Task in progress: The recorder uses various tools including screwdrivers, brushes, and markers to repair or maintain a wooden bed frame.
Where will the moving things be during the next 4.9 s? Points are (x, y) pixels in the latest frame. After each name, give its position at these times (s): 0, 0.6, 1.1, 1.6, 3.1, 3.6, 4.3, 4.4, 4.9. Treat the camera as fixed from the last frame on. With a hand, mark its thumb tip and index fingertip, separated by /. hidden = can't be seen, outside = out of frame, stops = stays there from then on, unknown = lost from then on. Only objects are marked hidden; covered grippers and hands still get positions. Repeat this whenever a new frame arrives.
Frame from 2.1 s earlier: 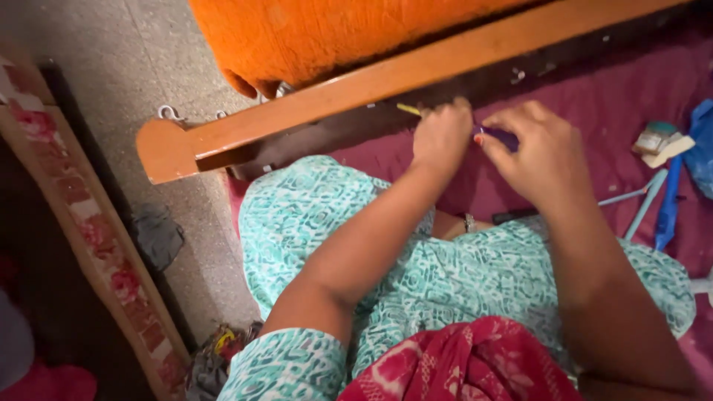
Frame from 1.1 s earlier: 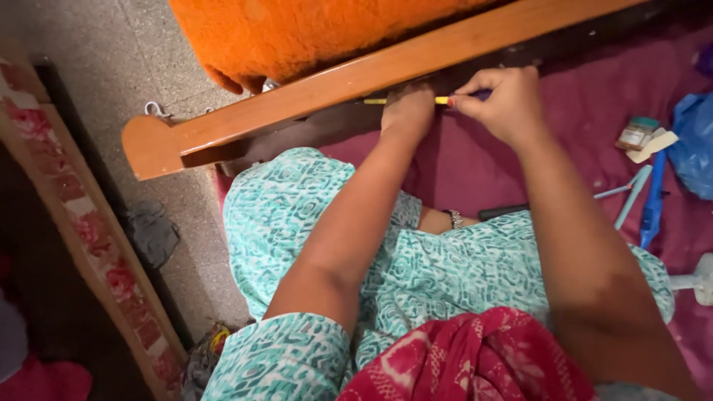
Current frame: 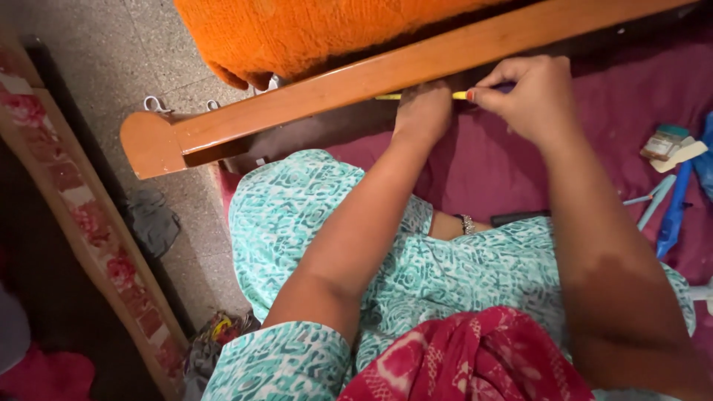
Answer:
long screwdriver with yellow shaft and purple handle: (458, 96) (457, 103) (464, 120) (440, 125) (459, 100) (516, 97) (492, 83) (505, 79) (498, 73)
left hand: (441, 98)/(437, 92) (459, 94)/(452, 90) (472, 106)/(471, 111) (438, 125)/(434, 107) (457, 100)/(449, 95) (498, 97)/(494, 93) (473, 87)/(474, 81) (480, 85)/(482, 78) (473, 83)/(477, 75)
right hand: (474, 92)/(486, 83) (474, 102)/(482, 93) (525, 92)/(533, 96) (446, 141)/(445, 126) (476, 102)/(475, 96) (528, 109)/(526, 101) (518, 84)/(513, 80) (526, 82)/(522, 82) (523, 65)/(520, 61)

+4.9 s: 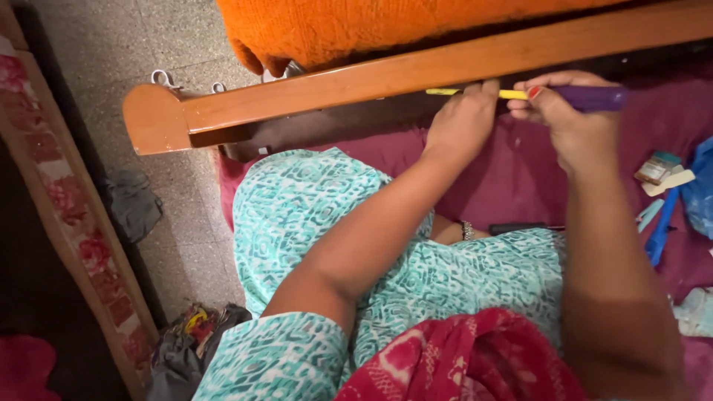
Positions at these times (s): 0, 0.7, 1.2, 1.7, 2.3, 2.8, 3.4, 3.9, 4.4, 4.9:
long screwdriver with yellow shaft and purple handle: (511, 95) (672, 173) (707, 279) (551, 135) (578, 115) (542, 116) (572, 120) (643, 123) (556, 117) (596, 111)
left hand: (485, 101)/(489, 95) (580, 207)/(632, 153) (614, 294)/(688, 272) (519, 138)/(523, 121) (549, 150)/(559, 89) (534, 135)/(515, 89) (565, 133)/(545, 88) (532, 131)/(538, 107) (482, 102)/(469, 94) (481, 102)/(474, 99)
right hand: (538, 89)/(536, 85) outside outside (545, 132)/(543, 123) (576, 114)/(578, 105) (539, 111)/(536, 102) (569, 112)/(567, 104) (643, 123)/(635, 118) (549, 119)/(552, 110) (598, 110)/(596, 103)

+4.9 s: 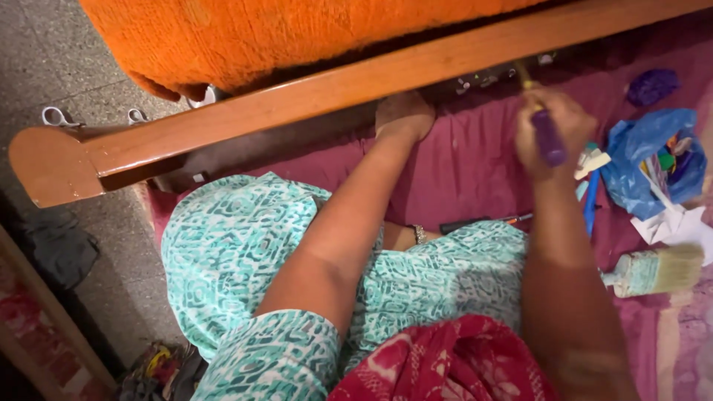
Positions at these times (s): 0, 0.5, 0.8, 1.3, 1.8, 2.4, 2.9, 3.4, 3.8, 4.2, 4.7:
long screwdriver with yellow shaft and purple handle: (535, 102) (597, 103) (575, 107) (641, 121) (697, 133) (532, 105) (407, 136) (443, 132) (452, 139) (453, 139) (450, 134)
left hand: (422, 97)/(416, 93) (431, 100)/(429, 94) (446, 96)/(442, 78) (491, 79)/(490, 45) (514, 65)/(525, 41) (388, 148)/(392, 105) (389, 116)/(400, 121) (438, 110)/(438, 104) (453, 115)/(454, 114) (450, 112)/(453, 115) (446, 106)/(450, 110)
right hand: (536, 101)/(533, 94) (603, 104)/(601, 100) (613, 100)/(607, 96) unknown

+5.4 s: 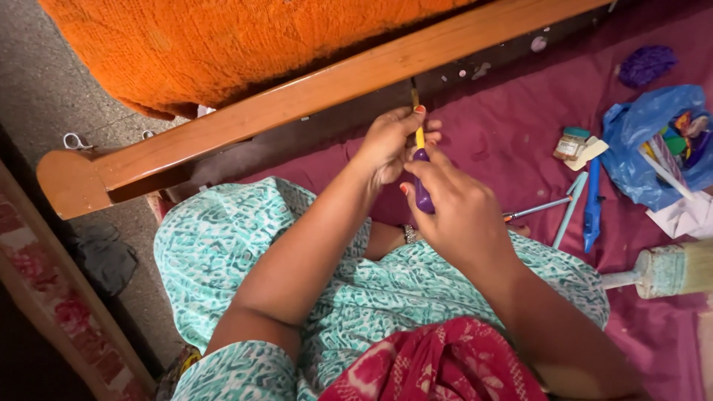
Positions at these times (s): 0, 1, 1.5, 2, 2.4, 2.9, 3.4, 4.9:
long screwdriver with yellow shaft and purple handle: (420, 138) (513, 75) (528, 78) (558, 61) (559, 61) (560, 58) (602, 70) (593, 246)
left hand: (420, 110)/(430, 113) (399, 98)/(391, 88) (402, 107)/(393, 83) (407, 104)/(398, 79) (433, 95)/(426, 78) (442, 95)/(440, 65) (457, 91)/(452, 76) (422, 143)/(428, 129)
right hand: (407, 191)/(412, 166) (515, 68)/(524, 77) (542, 75)/(549, 76) (591, 43)/(574, 49) (591, 44)/(578, 50) (589, 40)/(575, 48) (648, 56)/(627, 59) (671, 123)/(664, 112)

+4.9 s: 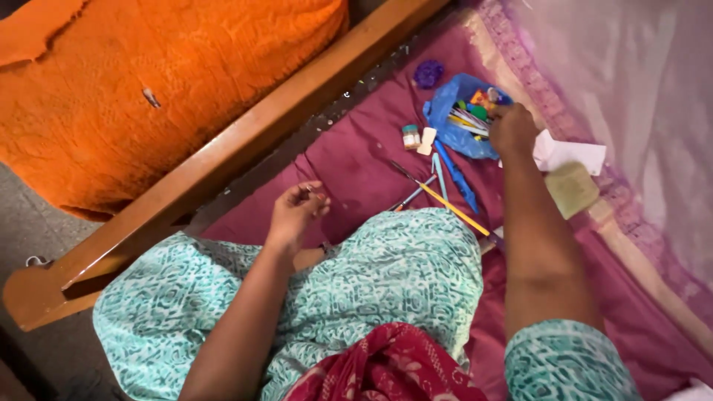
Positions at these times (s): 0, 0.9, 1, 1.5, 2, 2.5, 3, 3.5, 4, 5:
small metal safety pins: hidden (525, 119) (517, 127) (378, 181) (325, 186) (331, 175) (352, 185) (356, 190) (343, 195) (357, 208)
left hand: (318, 196)/(319, 185) (330, 194)/(333, 182) (341, 196)/(344, 180) (374, 189)/(381, 184) (311, 171)/(324, 166) (309, 175)/(318, 166) (341, 195)/(353, 180) (350, 206)/(359, 191) (330, 203)/(332, 180) (345, 217)/(352, 201)
right hand: (497, 117)/(490, 113) (526, 121)/(531, 115) (522, 126)/(524, 117) (387, 187)/(389, 176) (328, 202)/(331, 191) (358, 196)/(363, 190) (367, 192)/(368, 182) (365, 201)/(378, 189) (362, 216)/(366, 212) (365, 211)/(370, 200)

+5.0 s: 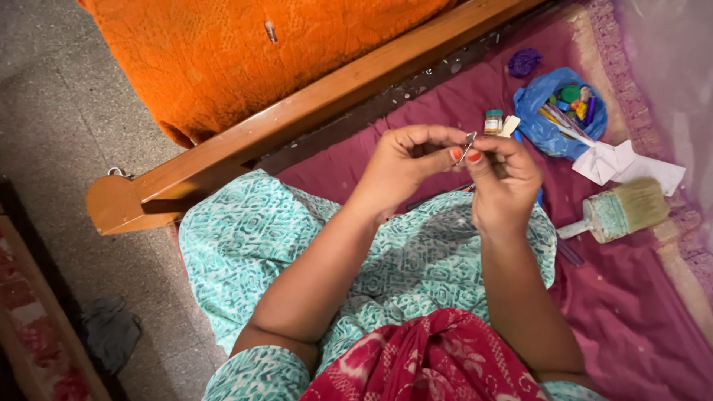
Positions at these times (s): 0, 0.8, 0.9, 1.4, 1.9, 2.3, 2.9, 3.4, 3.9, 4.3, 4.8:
long screwdriver with yellow shaft and purple handle: (546, 231) (546, 231) (546, 231) (546, 231) (546, 231) (546, 231) (546, 231) (563, 222) (425, 169) (245, 99) (320, 79)
small metal safety pins: (467, 148) (468, 138) (517, 124) (576, 128) hidden hidden hidden hidden hidden hidden hidden
left hand: (455, 153)/(465, 139) (443, 166)/(444, 147) (374, 183)/(388, 164) (336, 219)/(335, 218) (393, 170)/(385, 155) (402, 177)/(393, 153) (387, 186)/(360, 157) (410, 209)/(390, 207) (410, 206)/(408, 198) (272, 144)/(267, 141) (290, 163)/(289, 163)
right hand: (471, 154)/(479, 144) (485, 146)/(489, 136) (543, 121)/(551, 112) (576, 132)/(582, 126) (531, 217)/(536, 208) (532, 231)/(539, 220) (542, 241)/(552, 229) (600, 263)/(611, 253) unknown

